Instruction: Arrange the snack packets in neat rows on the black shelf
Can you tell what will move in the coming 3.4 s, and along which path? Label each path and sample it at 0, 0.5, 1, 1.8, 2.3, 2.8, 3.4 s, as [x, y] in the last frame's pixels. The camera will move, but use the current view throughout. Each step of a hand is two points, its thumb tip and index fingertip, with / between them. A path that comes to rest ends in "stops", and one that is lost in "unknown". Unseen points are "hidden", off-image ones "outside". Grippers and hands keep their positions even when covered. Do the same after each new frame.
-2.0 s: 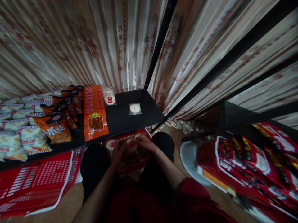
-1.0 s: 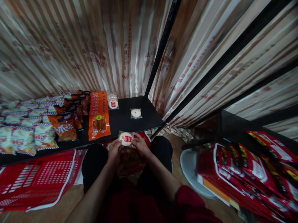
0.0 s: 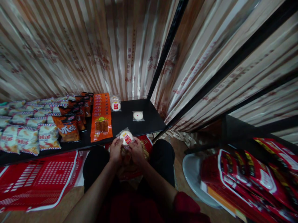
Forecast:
round white rice cracker packet with red label: [126, 138] [123, 137] [123, 132] [119, 120] [118, 113] [118, 108] [117, 108]
left hand: [123, 138]/[121, 137] [121, 135]/[119, 134] [120, 129]/[119, 128] [116, 125]/[116, 119] [118, 120]/[118, 114] [119, 118]/[118, 111] [118, 116]/[117, 110]
right hand: [128, 142]/[132, 139] [129, 138]/[130, 140] [126, 135]/[128, 134] [123, 123]/[124, 122] [122, 116]/[121, 115] [122, 113]/[121, 112] [121, 112]/[120, 110]

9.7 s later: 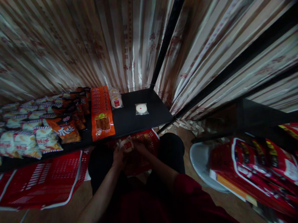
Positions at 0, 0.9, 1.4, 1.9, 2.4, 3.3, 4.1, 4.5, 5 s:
round white rice cracker packet with red label: [127, 146] [130, 146] [130, 147] [129, 141] [127, 139] [127, 132] [125, 123] [123, 119] [121, 114]
left hand: [125, 146]/[124, 144] [127, 145]/[125, 145] [126, 145]/[125, 145] [127, 142]/[125, 140] [125, 135]/[123, 135] [124, 130]/[122, 129] [120, 126]/[120, 123] [121, 124]/[120, 120] [122, 123]/[119, 116]
right hand: [131, 142]/[131, 144] [133, 146]/[132, 144] [134, 148]/[132, 142] [134, 144]/[134, 140] [131, 144]/[131, 142] [130, 132]/[131, 131] [129, 124]/[129, 124] [128, 120]/[127, 119] [126, 116]/[125, 116]

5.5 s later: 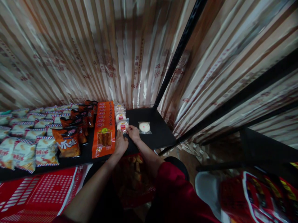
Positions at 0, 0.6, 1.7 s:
right hand: [127, 128]/[126, 128] [126, 126]/[125, 124] [126, 124]/[126, 122]

